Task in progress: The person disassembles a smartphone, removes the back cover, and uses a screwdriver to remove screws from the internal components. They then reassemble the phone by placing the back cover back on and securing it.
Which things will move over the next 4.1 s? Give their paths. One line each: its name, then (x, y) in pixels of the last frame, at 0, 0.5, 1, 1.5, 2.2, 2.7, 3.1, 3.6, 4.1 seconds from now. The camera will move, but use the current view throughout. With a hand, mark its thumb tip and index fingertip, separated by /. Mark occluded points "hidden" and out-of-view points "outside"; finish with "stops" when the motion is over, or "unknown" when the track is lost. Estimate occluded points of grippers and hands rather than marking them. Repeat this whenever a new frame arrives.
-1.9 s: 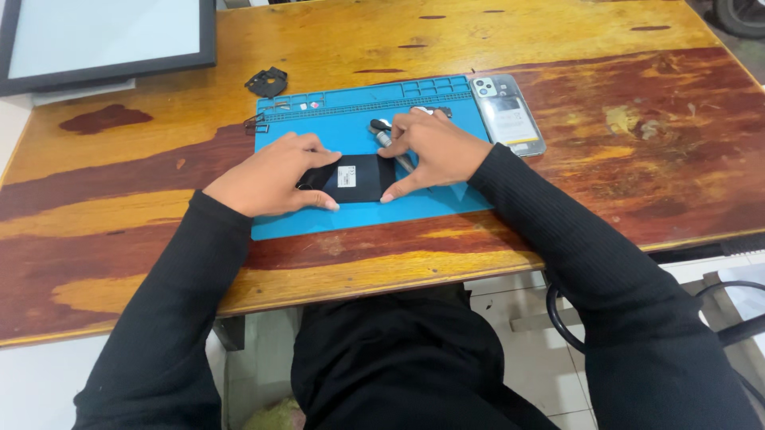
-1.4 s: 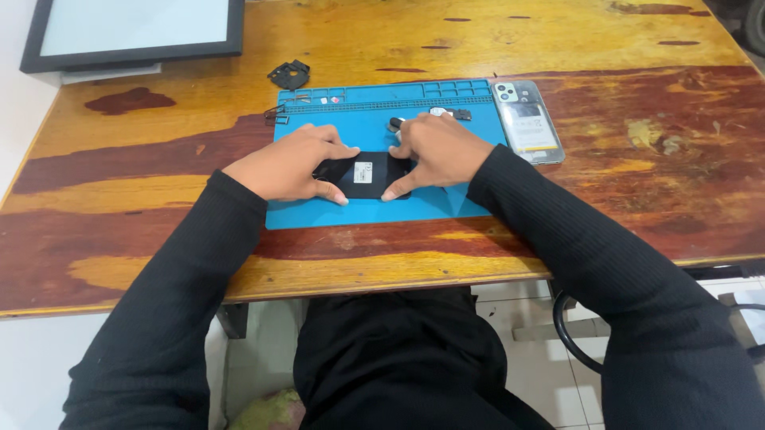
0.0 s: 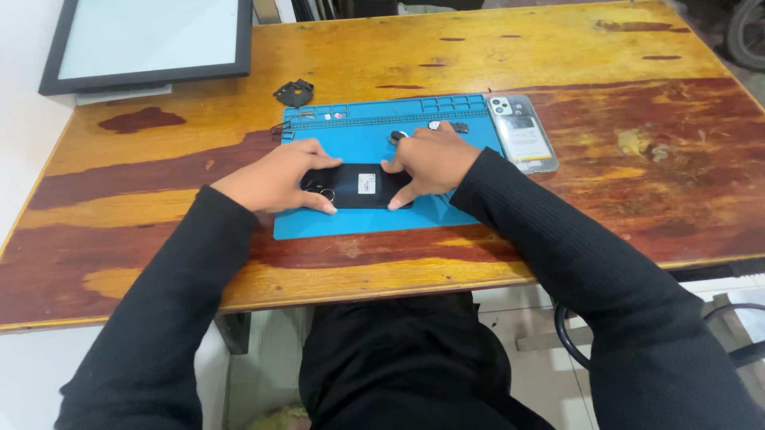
black phone back cover with gray inside: (356, 186) (361, 189) (352, 196) (356, 191) (353, 190) (348, 189) (350, 187) (356, 183) (350, 140)
black smartphone body with battery: (356, 190) (357, 194) (346, 203) (354, 196) (352, 193) (347, 194) (349, 191) (356, 193) (356, 193)
left hand: (331, 215)/(338, 164) (323, 218)/(328, 163) (313, 222)/(311, 186) (317, 218)/(323, 178) (313, 221)/(320, 168) (309, 220)/(321, 169) (313, 217)/(324, 170) (324, 210)/(326, 159) (312, 131)/(309, 123)
right hand: (396, 214)/(389, 174) (404, 219)/(405, 179) (362, 224)/(380, 196) (361, 222)/(372, 183) (393, 224)/(409, 187) (357, 225)/(378, 187) (347, 220)/(372, 185) (370, 206)/(369, 161) (384, 122)/(378, 112)

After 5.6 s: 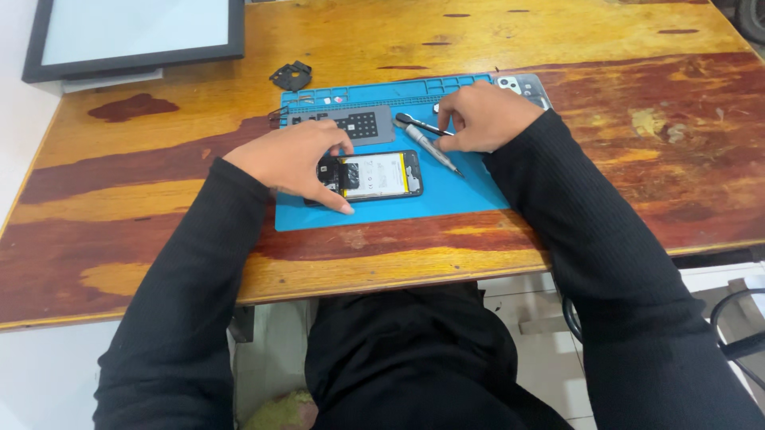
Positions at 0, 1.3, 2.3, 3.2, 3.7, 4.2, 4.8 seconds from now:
silver precision screwdriver: (429, 147) (405, 147) (427, 116) (438, 108) (446, 93) (433, 122) (420, 125)
left hand: (343, 215)/(342, 155) (347, 214)/(339, 158) (386, 213)/(379, 158) (386, 215)/(364, 162) (402, 215)/(382, 156) (403, 205)/(400, 153) (401, 206)/(400, 155)
right hand: (443, 146)/(452, 131) (395, 184)/(397, 147) (418, 114)/(422, 116) (431, 109)/(434, 105) (446, 93)/(441, 90) (425, 121)/(428, 122) (406, 114)/(419, 110)

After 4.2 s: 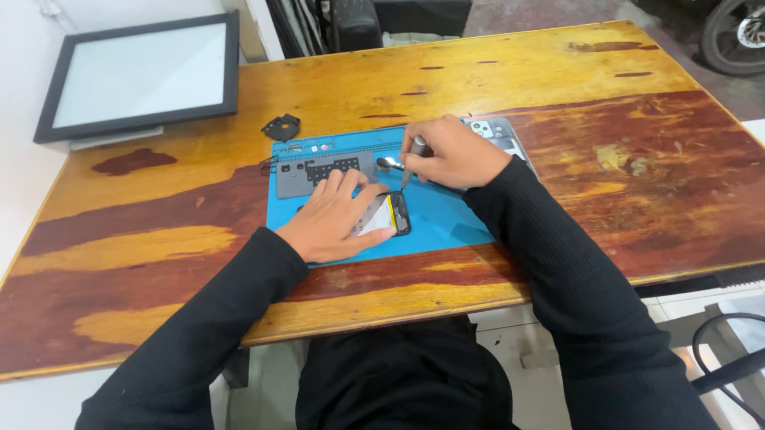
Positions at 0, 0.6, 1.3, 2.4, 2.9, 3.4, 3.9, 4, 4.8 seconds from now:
silver precision screwdriver: (411, 159) (400, 162) (402, 162) (397, 175) (396, 176) (389, 172) (425, 142) (424, 143) (397, 167)
left hand: (388, 236)/(383, 188) (386, 237)/(383, 190) (386, 238)/(386, 188) (390, 188)/(391, 173) (393, 187)/(396, 171) (389, 180)/(392, 167) (404, 198)/(398, 193) (407, 196)/(399, 192) (384, 162)/(388, 161)
right hand: (403, 159)/(407, 159) (386, 153)/(398, 148) (394, 155)/(389, 133) (382, 144)/(387, 135) (381, 145)/(384, 130) (379, 142)/(378, 125) (425, 96)/(421, 90) (423, 99)/(419, 91) (391, 134)/(390, 122)

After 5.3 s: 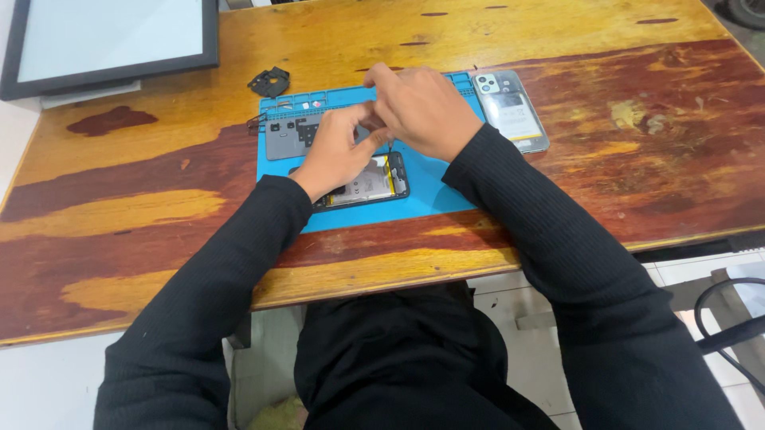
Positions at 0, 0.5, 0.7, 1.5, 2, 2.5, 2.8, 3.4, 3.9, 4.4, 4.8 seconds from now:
silver precision screwdriver: (388, 134) (382, 137) (381, 137) (390, 131) (407, 115) (412, 119) (403, 157) (399, 161) (397, 163) (383, 169) (382, 167)
left hand: (396, 132)/(393, 125) (390, 143)/(381, 117) (388, 145)/(359, 141) (379, 157)/(378, 146) (383, 153)/(379, 147) (372, 145)/(377, 144) (370, 138)/(369, 137) (368, 139)/(367, 137) (365, 128)/(359, 126) (396, 179)/(398, 172) (393, 174)/(399, 167)
right hand: (375, 101)/(376, 82) (368, 102)/(366, 77) (367, 104)/(366, 76) (382, 84)/(374, 67) (400, 65)/(390, 48) (408, 66)/(396, 50) (389, 118)/(371, 103) (383, 122)/(365, 105) (377, 125)/(365, 110) (368, 137)/(355, 112) (371, 149)/(355, 124)

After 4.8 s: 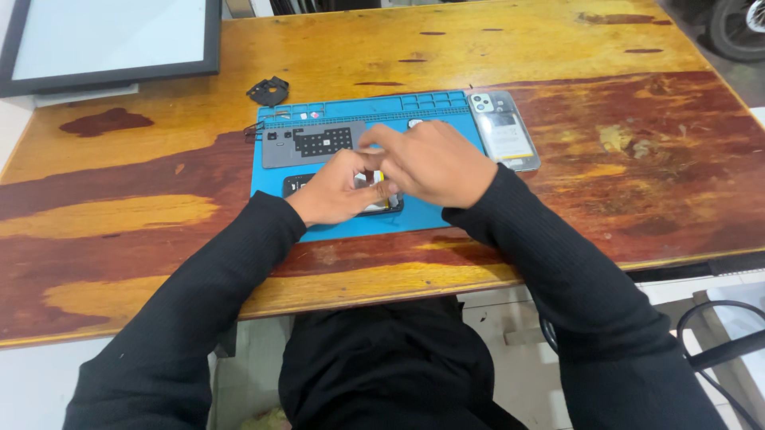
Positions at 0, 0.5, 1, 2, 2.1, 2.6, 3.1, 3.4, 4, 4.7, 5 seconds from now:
silver precision screwdriver: (387, 183) (387, 182) (385, 186) (422, 161) (423, 163) (427, 160) (412, 172) (399, 177) (394, 179) (384, 184) (384, 183)
left hand: (398, 189)/(403, 183) (389, 191)/(393, 171) (388, 193)/(393, 176) (388, 206)/(394, 203) (395, 204)/(395, 198) (381, 172)/(388, 174) (375, 153)/(374, 151) (373, 147)/(362, 140) (375, 174)/(373, 163) (397, 202)/(392, 181) (388, 202)/(361, 189)
right hand: (379, 164)/(365, 140) (384, 160)/(370, 125) (380, 165)/(369, 133) (417, 117)/(403, 87) (419, 117)/(403, 87) (421, 113)/(409, 82) (404, 130)/(387, 104) (387, 143)/(373, 117) (384, 146)/(367, 120) (372, 151)/(360, 130) (369, 163)/(359, 132)

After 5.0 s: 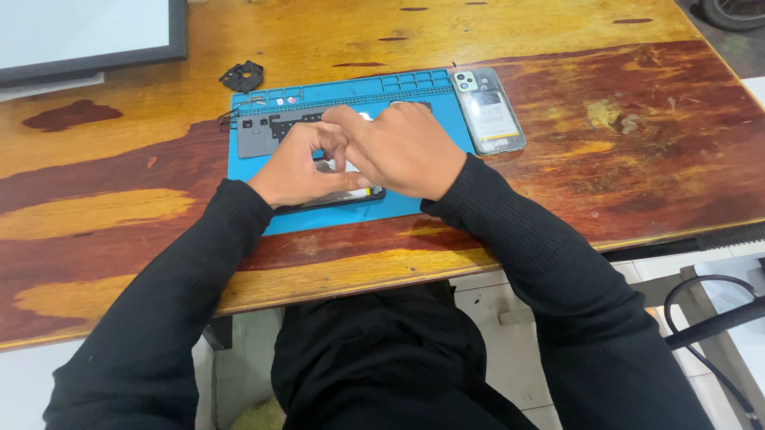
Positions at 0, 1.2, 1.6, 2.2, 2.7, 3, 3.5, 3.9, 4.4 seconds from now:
black smartphone body with battery: (325, 185) (325, 185) (325, 185) (325, 185) (325, 185) (336, 181) (341, 193) stops
silver precision screwdriver: (362, 167) (368, 163) (379, 157) (399, 140) (397, 138) (399, 132) (309, 139) (273, 150) (277, 154)
left hand: (368, 186)/(340, 174) (363, 197)/(366, 183) (369, 199)/(371, 190) (358, 136)/(358, 131) (358, 129)/(355, 127) (301, 204)/(302, 151) (296, 226)/(298, 174) (280, 165)/(283, 162) (285, 170)/(288, 163)
right hand: (343, 147)/(329, 113) (351, 134)/(338, 100) (366, 115)/(348, 82) (390, 88)/(374, 53) (390, 90)/(373, 56) (396, 84)/(382, 56) (288, 101)/(314, 117) (225, 113)/(258, 123) (237, 118)/(271, 129)

